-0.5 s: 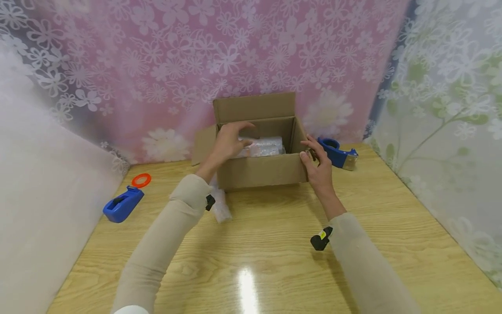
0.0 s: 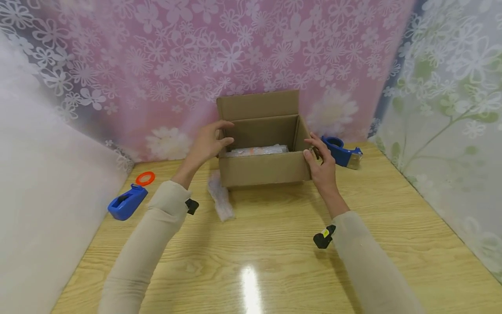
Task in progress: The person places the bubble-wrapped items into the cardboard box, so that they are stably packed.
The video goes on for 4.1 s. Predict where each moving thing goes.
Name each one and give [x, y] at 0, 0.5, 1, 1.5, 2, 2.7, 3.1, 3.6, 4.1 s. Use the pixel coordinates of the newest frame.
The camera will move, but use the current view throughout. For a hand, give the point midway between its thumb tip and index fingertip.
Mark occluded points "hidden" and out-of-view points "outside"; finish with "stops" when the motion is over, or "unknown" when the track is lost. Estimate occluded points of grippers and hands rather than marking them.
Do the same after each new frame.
small bubble-wrapped item: [220, 196] [220, 196] [220, 196] [220, 196] [219, 195] [199, 192] [172, 179] [153, 154] [176, 128]
left hand: [239, 133] [196, 136] [182, 156] [206, 181] [223, 187] [203, 189] [174, 178] [151, 158] [172, 134]

